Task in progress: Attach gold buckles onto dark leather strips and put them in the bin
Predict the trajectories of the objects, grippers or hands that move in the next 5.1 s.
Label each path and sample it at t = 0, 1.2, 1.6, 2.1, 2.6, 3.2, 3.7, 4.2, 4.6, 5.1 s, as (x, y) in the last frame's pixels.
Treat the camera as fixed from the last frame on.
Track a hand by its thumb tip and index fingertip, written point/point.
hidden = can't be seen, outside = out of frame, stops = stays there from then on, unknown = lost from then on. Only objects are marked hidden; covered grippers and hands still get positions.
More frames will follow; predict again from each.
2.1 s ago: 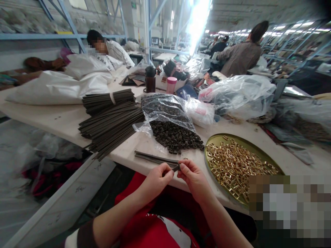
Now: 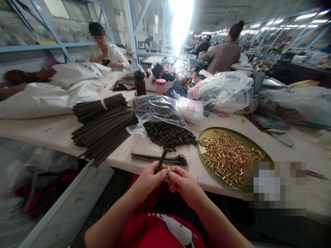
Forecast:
dark leather strip: (158, 167) (162, 168) (163, 169) (162, 165) (161, 164) (164, 169) (163, 169) (166, 167) (168, 164) (169, 166)
gold buckle: (168, 169) (168, 170) (169, 171) (169, 166) (171, 163) (172, 165) (170, 165) (169, 169) (172, 170) (174, 163)
left hand: (170, 170)/(167, 171) (172, 174)/(170, 175) (174, 174)/(173, 175) (172, 168)/(168, 171) (169, 167)/(167, 168) (168, 169)/(167, 173) (167, 168)/(167, 173) (168, 169)/(168, 176) (169, 168)/(168, 176) (167, 171)/(165, 182)
right hand: (169, 172)/(168, 176) (169, 169)/(168, 170) (170, 169)/(169, 172) (172, 166)/(170, 164) (173, 166)/(172, 159) (172, 168)/(172, 163) (170, 167)/(171, 163) (168, 168)/(170, 168) (174, 166)/(174, 165) (177, 161)/(176, 159)

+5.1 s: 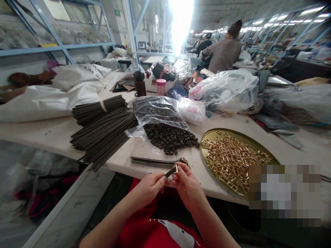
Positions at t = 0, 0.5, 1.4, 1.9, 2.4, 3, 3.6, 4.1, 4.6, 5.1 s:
dark leather strip: (170, 173) (163, 177) (172, 176) (174, 175) (174, 178) (176, 182) (172, 189) (172, 189) (173, 186) (173, 184)
gold buckle: (175, 169) (170, 175) (171, 181) (170, 180) (169, 181) (170, 185) (169, 183) (169, 182) (169, 178) (170, 179)
left hand: (167, 178)/(165, 190) (167, 181)/(169, 181) (171, 182)/(167, 188) (170, 181)/(168, 186) (168, 182)/(166, 190) (171, 185)/(169, 191) (169, 186)/(167, 189) (168, 183)/(167, 187) (169, 182)/(171, 184) (170, 181)/(172, 183)
right hand: (178, 167)/(177, 165) (172, 170)/(171, 170) (174, 176)/(173, 182) (173, 174)/(175, 179) (169, 182)/(173, 182) (171, 186)/(174, 186) (174, 190)/(172, 190) (170, 194)/(171, 187) (172, 188)/(171, 183) (174, 188)/(171, 184)

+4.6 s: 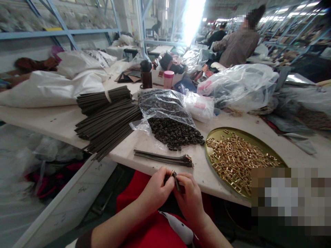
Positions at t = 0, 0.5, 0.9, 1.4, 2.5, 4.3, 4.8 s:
dark leather strip: (176, 182) (177, 181) (177, 182) (177, 174) (180, 178) hidden hidden
right hand: (176, 184)/(175, 179) (177, 184)/(175, 181) (179, 186)/(176, 184) (178, 175)/(179, 178) (174, 179)/(177, 184) unknown

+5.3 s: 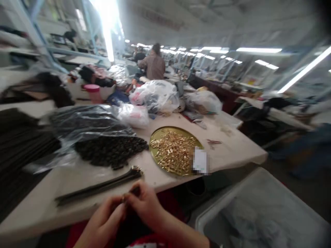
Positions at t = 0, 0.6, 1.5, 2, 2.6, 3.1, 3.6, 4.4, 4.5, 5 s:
dark leather strip: (129, 194) (127, 198) (121, 232) (122, 226) (120, 214) (116, 214) (112, 219) (120, 210) (119, 209) (118, 214)
gold buckle: (125, 198) (122, 203) (120, 228) (121, 223) (121, 211) (120, 209) (117, 211) (122, 207) (122, 208) (122, 213)
left hand: (128, 204)/(128, 205) (122, 206)/(121, 212) (122, 222)/(123, 227) (121, 225)/(122, 229) (120, 214)/(122, 219) (121, 215)/(124, 218) (120, 218)/(123, 218) (120, 210)/(120, 213) (119, 209)/(119, 206) (120, 218)/(124, 198)
right hand: (126, 198)/(131, 197) (124, 198)/(126, 203) (118, 241)/(120, 233) (122, 225)/(125, 231) (123, 217)/(125, 219) (122, 209)/(128, 203) (125, 220)/(116, 216) (128, 203)/(124, 201) (126, 204)/(123, 201) (123, 208)/(121, 204)

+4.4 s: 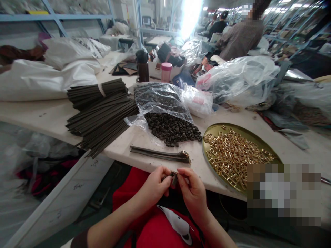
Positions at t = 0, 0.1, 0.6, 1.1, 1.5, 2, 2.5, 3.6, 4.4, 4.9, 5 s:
dark leather strip: (172, 178) (171, 176) (171, 179) (166, 166) (163, 159) (165, 158) (166, 161) (167, 164) (166, 173) (165, 185) (165, 184)
gold buckle: (174, 176) (174, 176) (173, 181) hidden hidden hidden hidden hidden (169, 171) (168, 178) (168, 178)
small dark leather loop: hidden hidden hidden (177, 145) (177, 138) (170, 157) (170, 162) (172, 163) (168, 173) (167, 181) (167, 181)
left hand: (172, 177)/(171, 179) (171, 176)/(170, 173) (172, 183)/(176, 170) (167, 167)/(167, 171) (164, 159)/(163, 165) (164, 159)/(164, 164) (164, 162)/(165, 166) (167, 165)/(168, 169) (166, 175)/(172, 163) (166, 178)/(164, 160) (167, 178)/(163, 159)
right hand: (180, 176)/(178, 173) (179, 176)/(176, 173) (176, 178)/(173, 173) (178, 145)/(178, 146) (178, 141)/(175, 140) (172, 154)/(168, 155) (173, 160)/(170, 158) (176, 159)/(174, 159) (171, 170)/(170, 166) (168, 182)/(166, 178) (169, 183)/(168, 177)

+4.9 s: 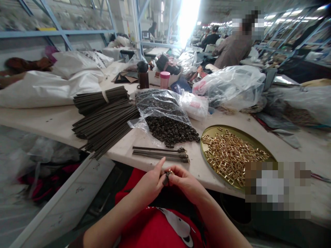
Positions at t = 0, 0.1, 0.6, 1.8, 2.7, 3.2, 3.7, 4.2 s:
dark leather strip: (166, 180) (166, 179) (169, 171) (173, 181) (172, 174) (168, 190) (181, 211) (185, 184)
gold buckle: (169, 174) (169, 173) (174, 168) (183, 177) (182, 171) (182, 186) (195, 209) (197, 186)
small dark leather loop: (168, 176) (168, 176) (170, 170) (175, 181) (176, 173) (175, 189) (190, 210) (193, 185)
left hand: (167, 174)/(164, 158) (167, 174)/(164, 157) (169, 175)/(174, 163) (174, 184)/(174, 182) (170, 180)/(174, 170) (168, 199)/(172, 181) (180, 221)/(185, 198) (183, 189)/(186, 169)
right hand: (169, 176)/(167, 174) (170, 177)/(168, 173) (175, 168)/(173, 164) (180, 177)/(177, 177) (175, 173)/(176, 173) (173, 189)/(174, 188) (184, 214)/(184, 209) (188, 184)/(189, 185)

